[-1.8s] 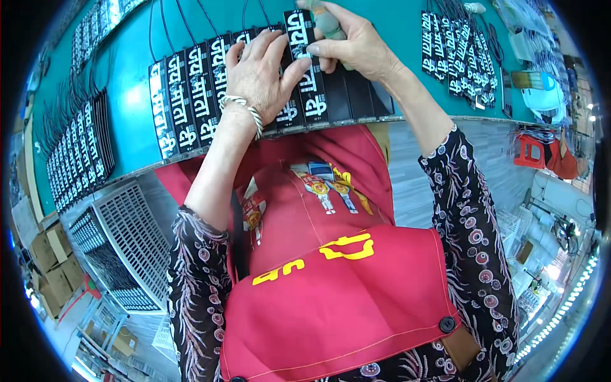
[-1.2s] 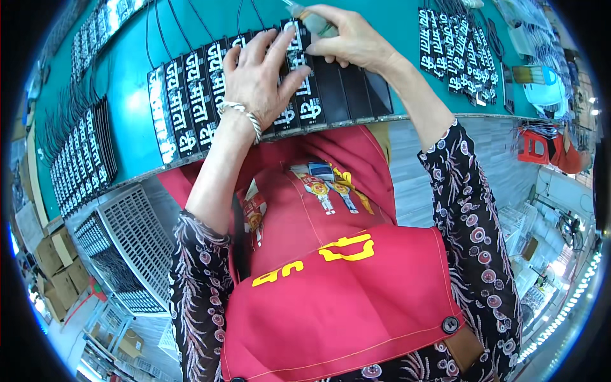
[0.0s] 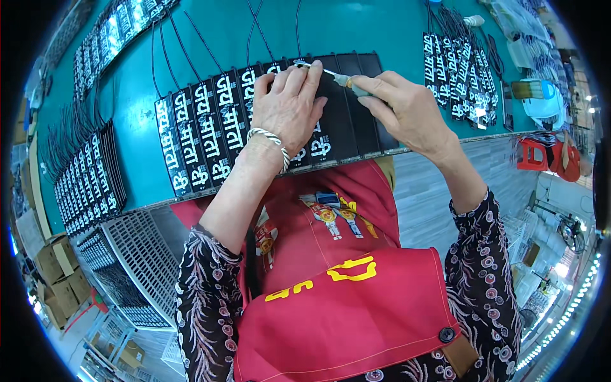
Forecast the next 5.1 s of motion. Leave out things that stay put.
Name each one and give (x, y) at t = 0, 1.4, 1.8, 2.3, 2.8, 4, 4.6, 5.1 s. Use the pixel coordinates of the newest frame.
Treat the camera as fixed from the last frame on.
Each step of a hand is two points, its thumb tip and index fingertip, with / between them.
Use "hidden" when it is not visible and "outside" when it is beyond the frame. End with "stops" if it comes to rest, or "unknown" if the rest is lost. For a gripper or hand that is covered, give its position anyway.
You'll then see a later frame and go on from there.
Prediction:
screwdriver with pale green handle: (347, 82) (441, 47) (477, 38) (471, 44) (385, 46) (399, 65) (398, 73) (384, 42)
black wired strip with white lettering: (314, 124) (331, 102) stops
black wired strip with white lettering: hidden hidden hidden hidden (362, 77) (355, 99) (359, 102) (355, 94)
left hand: (319, 100)/(318, 63) (348, 93)/(347, 62) (377, 82)/(366, 58) (337, 102)/(324, 84) (352, 95)/(339, 76) (365, 95)/(358, 75) (370, 83)/(370, 55) (358, 66)/(357, 36)
right hand: (368, 101)/(355, 80) (447, 73)/(450, 64) (474, 60)/(478, 56) (462, 54)/(464, 43) (375, 67)/(371, 40) (407, 84)/(403, 61) (414, 86)/(403, 71) (399, 45)/(389, 39)

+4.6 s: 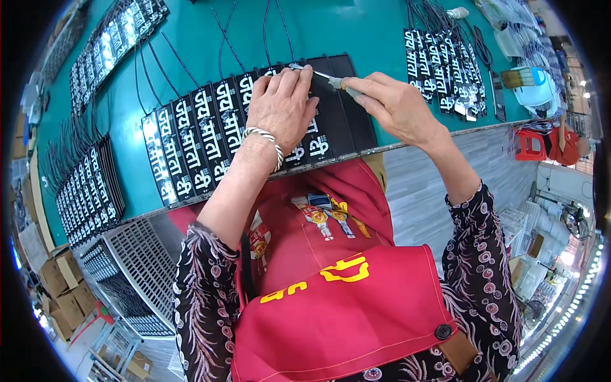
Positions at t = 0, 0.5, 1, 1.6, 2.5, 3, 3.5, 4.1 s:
screwdriver with pale green handle: (342, 84) (319, 48) (290, 19) (270, 32) (428, 63) (439, 57) (456, 53) (367, 51)
black wired strip with white lettering: (312, 122) (314, 120) (310, 123) (308, 119) (295, 92) stops
black wired strip with white lettering: hidden hidden hidden hidden hidden hidden (434, 82) (335, 79)
left hand: (312, 101)/(309, 67) (298, 83)/(291, 47) (288, 76)/(275, 33) (283, 86)/(273, 51) (328, 99)/(322, 92) (396, 331)/(396, 246) (299, 313)/(295, 209) (286, 296)/(285, 206)
right hand: (364, 97)/(348, 81) (337, 49)/(326, 43) (306, 10)/(308, 11) (290, 17)/(297, 13) (430, 84)/(437, 76) (438, 73)/(452, 68) (444, 71)/(449, 57) (349, 82)/(350, 47)

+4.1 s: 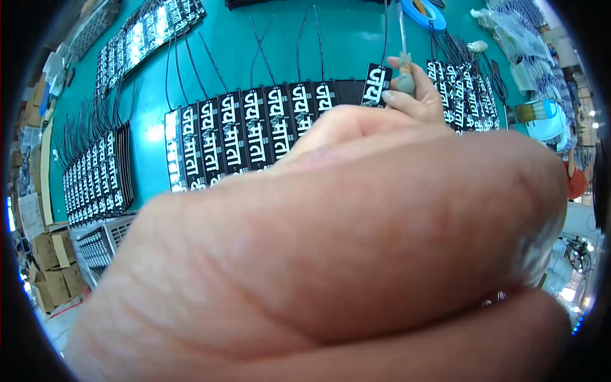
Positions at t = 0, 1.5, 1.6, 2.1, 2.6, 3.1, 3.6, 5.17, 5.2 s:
screwdriver with pale green handle: (405, 67) (388, 69) (385, 69) (392, 69) (420, 95) (409, 83) (391, 62) (483, 72) (479, 70)
black wired strip with white lettering: (374, 91) (359, 122) (360, 124) (361, 129) (365, 133) (365, 135) (357, 134) (368, 137) (368, 137)
left hand: (343, 276)/(349, 174) (349, 154)/(351, 138) (362, 148)/(364, 129) (387, 126)/(384, 88) (390, 112)/(385, 84) (387, 98)/(387, 63) (368, 91)/(367, 52) (409, 120)/(402, 87) (406, 120)/(399, 88)
right hand: (387, 94)/(389, 62) (384, 97)/(376, 67) (384, 98)/(375, 68) (398, 96)/(390, 71) (431, 117)/(428, 91) (426, 104)/(419, 84) (410, 72)/(400, 61) (478, 89)/(482, 82) (476, 86)/(479, 79)

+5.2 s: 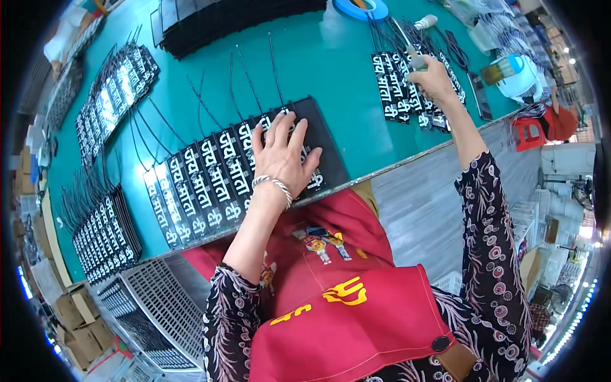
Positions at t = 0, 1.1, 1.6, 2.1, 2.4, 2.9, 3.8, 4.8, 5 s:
screwdriver with pale green handle: (412, 54) (334, 94) (314, 101) (340, 118) (334, 120) (322, 110) (288, 110) (329, 111) (320, 110)
black wired strip with white lettering: (418, 91) (325, 134) (321, 140) (324, 147) (325, 151) (325, 150) (319, 152) (317, 143) (317, 143)
left hand: (317, 149)/(304, 119) (328, 158)/(302, 126) (323, 159)/(314, 130) (320, 151)/(308, 127) (317, 141)/(309, 108) (310, 136)/(302, 99) (282, 145)/(268, 107) (174, 240)/(160, 232) (173, 238)/(159, 230)
right hand: (410, 74)/(415, 64) (327, 123)/(317, 98) (319, 128)/(309, 103) (357, 136)/(347, 112) (359, 135)/(344, 116) (339, 119)/(331, 103) (302, 119)/(294, 104) (332, 128)/(332, 106) (324, 129)/(323, 106)

